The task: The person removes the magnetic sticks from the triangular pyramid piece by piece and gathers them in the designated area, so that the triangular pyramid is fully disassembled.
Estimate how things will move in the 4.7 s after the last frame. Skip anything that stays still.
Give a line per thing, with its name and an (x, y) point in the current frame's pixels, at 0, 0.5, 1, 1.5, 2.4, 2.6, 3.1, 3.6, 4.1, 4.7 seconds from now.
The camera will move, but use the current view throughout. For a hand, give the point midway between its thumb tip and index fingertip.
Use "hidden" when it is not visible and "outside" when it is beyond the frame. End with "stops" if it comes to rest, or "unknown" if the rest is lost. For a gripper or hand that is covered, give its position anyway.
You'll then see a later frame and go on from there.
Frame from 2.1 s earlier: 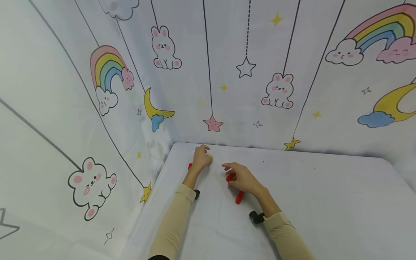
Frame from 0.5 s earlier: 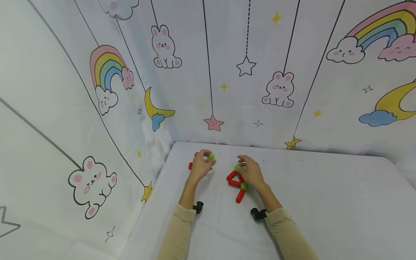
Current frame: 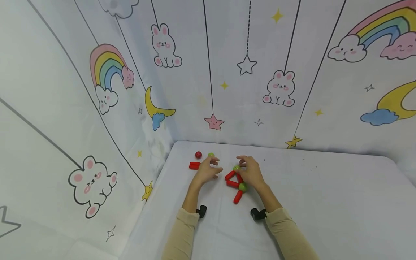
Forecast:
red magnetic stick: (230, 176) (229, 176) (228, 175) (227, 175) (223, 176) (219, 174) (215, 172) (207, 170) (200, 170) (194, 172)
left hand: (222, 165) (227, 172) (227, 171) (226, 172) (222, 172) (218, 170) (213, 169) (204, 166) (195, 165) (189, 165)

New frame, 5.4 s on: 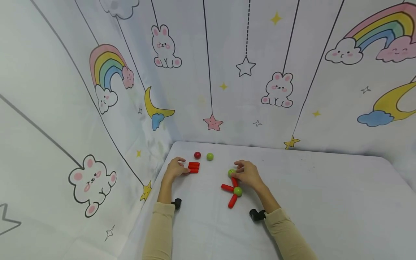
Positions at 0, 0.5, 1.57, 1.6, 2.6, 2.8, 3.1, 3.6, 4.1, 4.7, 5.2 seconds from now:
green ball: (231, 173) (232, 173) (226, 175) (226, 175) (226, 176) (225, 176) (226, 175) (226, 175) (223, 172) (223, 163) (223, 160)
left hand: (188, 166) (188, 166) (221, 166) (223, 166) (227, 169) (227, 168) (227, 168) (226, 166) (224, 163) (223, 157) (224, 154)

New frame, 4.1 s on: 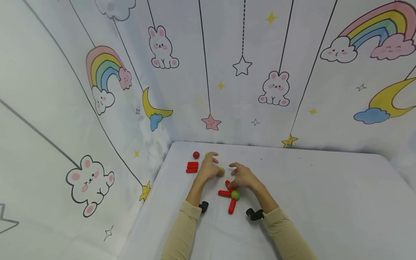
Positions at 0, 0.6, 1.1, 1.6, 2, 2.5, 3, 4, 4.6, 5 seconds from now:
green ball: (221, 172) (221, 163) (221, 160) stops
left hand: (222, 163) (221, 157) (223, 154) (223, 154) (222, 153) (223, 152) (223, 153) (222, 170) (227, 179) (226, 180)
right hand: (230, 177) (230, 177) (230, 177) (230, 177) (230, 177) (230, 177) (230, 178) (235, 183) stops

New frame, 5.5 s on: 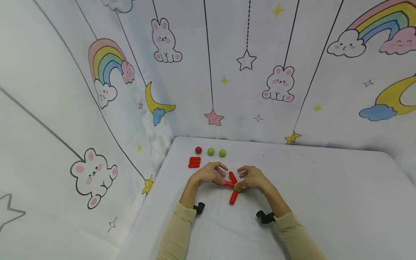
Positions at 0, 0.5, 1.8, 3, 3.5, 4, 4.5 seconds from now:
red magnetic stick: (228, 183) (218, 180) (200, 171) (194, 170) stops
left hand: (228, 177) (217, 173) (197, 166) (188, 163) (203, 159) (226, 167) (232, 171)

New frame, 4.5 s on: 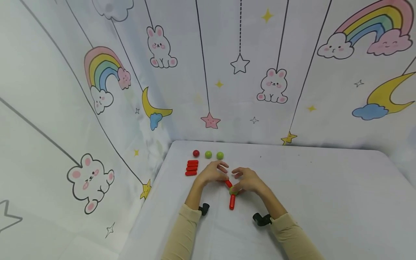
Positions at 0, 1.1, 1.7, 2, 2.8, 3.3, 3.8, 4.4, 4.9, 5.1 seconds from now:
red magnetic stick: (228, 183) (227, 184) (215, 177) (211, 177) (197, 175) (191, 174) stops
red magnetic stick: (232, 202) (233, 202) (232, 203) (233, 203) (233, 203) (232, 202) (231, 203) (227, 200) (223, 196) (222, 195)
left hand: (229, 173) (227, 174) (214, 170) (209, 169) (195, 169) (188, 168) (187, 170) (186, 170) (188, 166) (190, 166)

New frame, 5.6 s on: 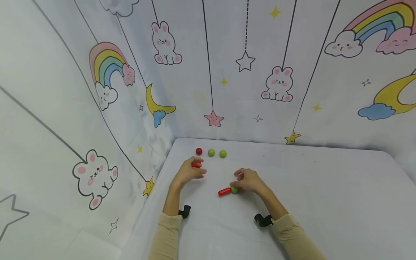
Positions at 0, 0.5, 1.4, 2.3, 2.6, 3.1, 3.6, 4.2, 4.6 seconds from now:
red magnetic stick: (224, 191) (223, 190) (221, 189) (213, 186) (210, 185) (201, 179) (194, 178) stops
left hand: (205, 166) (215, 169) (225, 183) (215, 181) (211, 178) (201, 174) (192, 171) (189, 173) (189, 172)

